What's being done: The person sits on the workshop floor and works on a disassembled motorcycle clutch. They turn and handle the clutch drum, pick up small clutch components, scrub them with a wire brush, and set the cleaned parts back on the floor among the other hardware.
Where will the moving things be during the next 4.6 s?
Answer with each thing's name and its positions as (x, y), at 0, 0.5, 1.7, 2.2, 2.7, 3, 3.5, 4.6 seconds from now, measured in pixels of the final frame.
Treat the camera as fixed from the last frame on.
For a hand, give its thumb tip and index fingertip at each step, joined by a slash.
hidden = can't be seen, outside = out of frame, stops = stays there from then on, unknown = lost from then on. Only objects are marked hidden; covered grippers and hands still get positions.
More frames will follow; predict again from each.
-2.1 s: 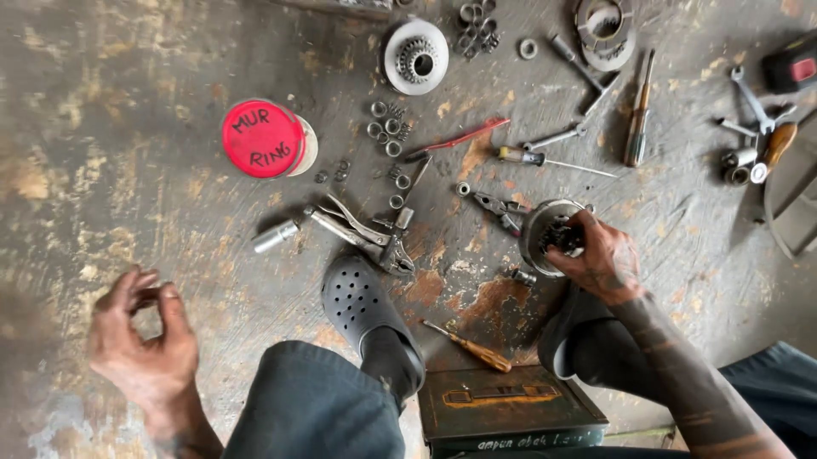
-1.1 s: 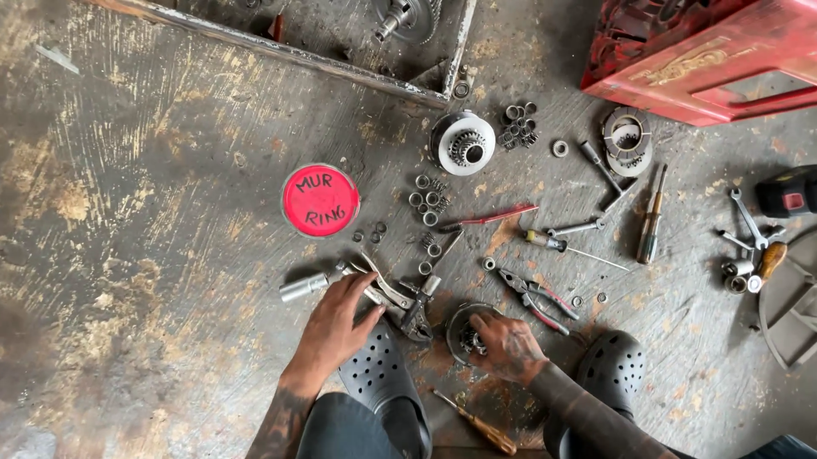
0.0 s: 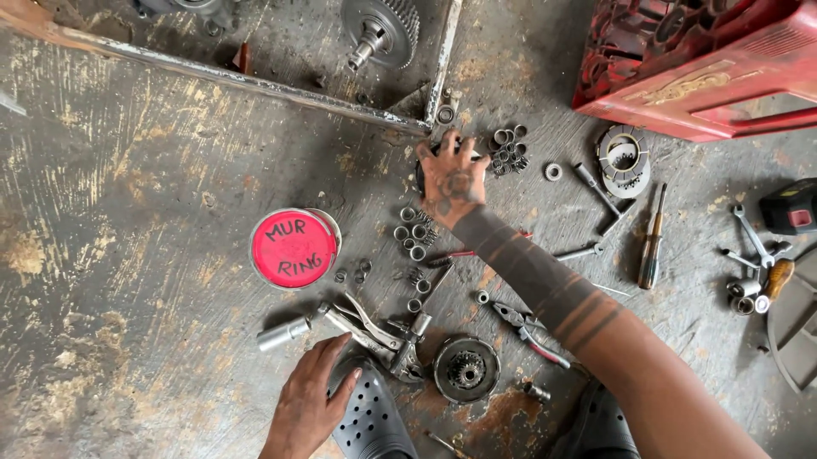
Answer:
dark clutch drum with center gear: (466, 370) (466, 370) (468, 374) (464, 353) (465, 337) (476, 361) (469, 329) outside
silver clutch hub plate with gear: (448, 171) (518, 142) (545, 153) stops
left hand: (357, 374)/(348, 336) (360, 370)/(353, 330) (413, 381)/(413, 348) (190, 448)/(161, 414) outside unknown
right hand: (421, 201)/(425, 141) (497, 171)/(507, 113) (467, 388)/(466, 357) (463, 356)/(463, 330) (454, 341)/(463, 316) (468, 318)/(476, 311) (460, 332)/(474, 304) outside/(743, 433)

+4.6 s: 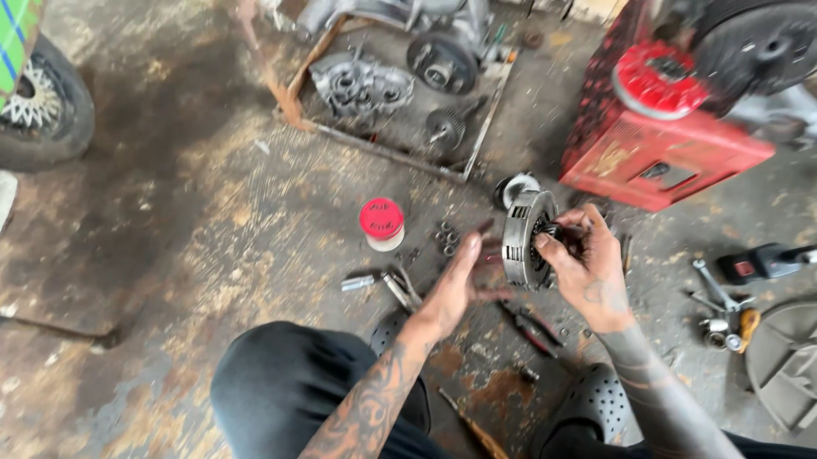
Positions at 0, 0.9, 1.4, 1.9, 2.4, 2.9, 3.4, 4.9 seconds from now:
dark clutch drum with center gear: (531, 240) (601, 294) (648, 259) (701, 220) (693, 226) (648, 259) (579, 263) (603, 237)
left hand: (480, 232)/(492, 218) (601, 272)/(582, 219) (636, 212)/(644, 169) (611, 160)/(670, 147) (625, 189)/(634, 172) (628, 256)/(633, 177) (537, 260)/(554, 217) (508, 190)/(605, 167)
right hand: (537, 241)/(552, 228) (610, 305)/(603, 274) (648, 283)/(655, 235) (699, 247)/(702, 200) (691, 246)/(698, 208) (635, 239)/(639, 263) (586, 288)/(598, 241) (688, 243)/(695, 203)

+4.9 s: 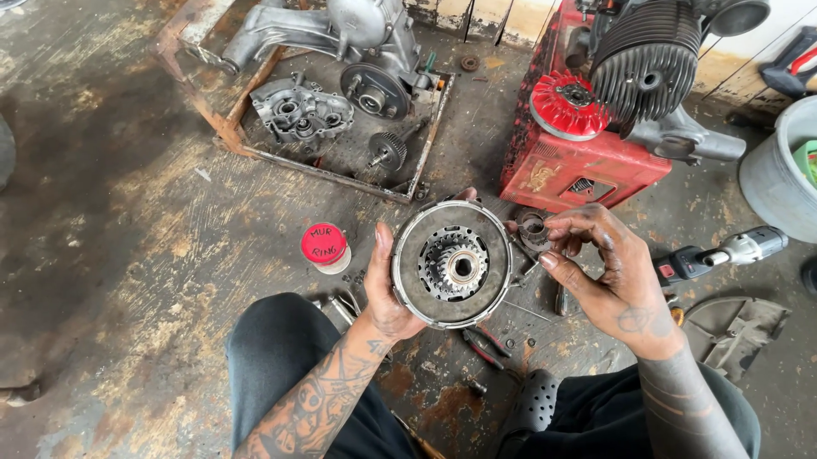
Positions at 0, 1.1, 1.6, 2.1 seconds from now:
dark clutch drum with center gear: (452, 264) (479, 277) stops
left hand: (379, 223)/(472, 198) (440, 274)/(444, 245) (441, 269)/(453, 245) (443, 274)/(454, 251)
right hand: (549, 263)/(549, 228) (475, 343)/(495, 217) (480, 338)/(501, 216) (483, 337)/(497, 217)

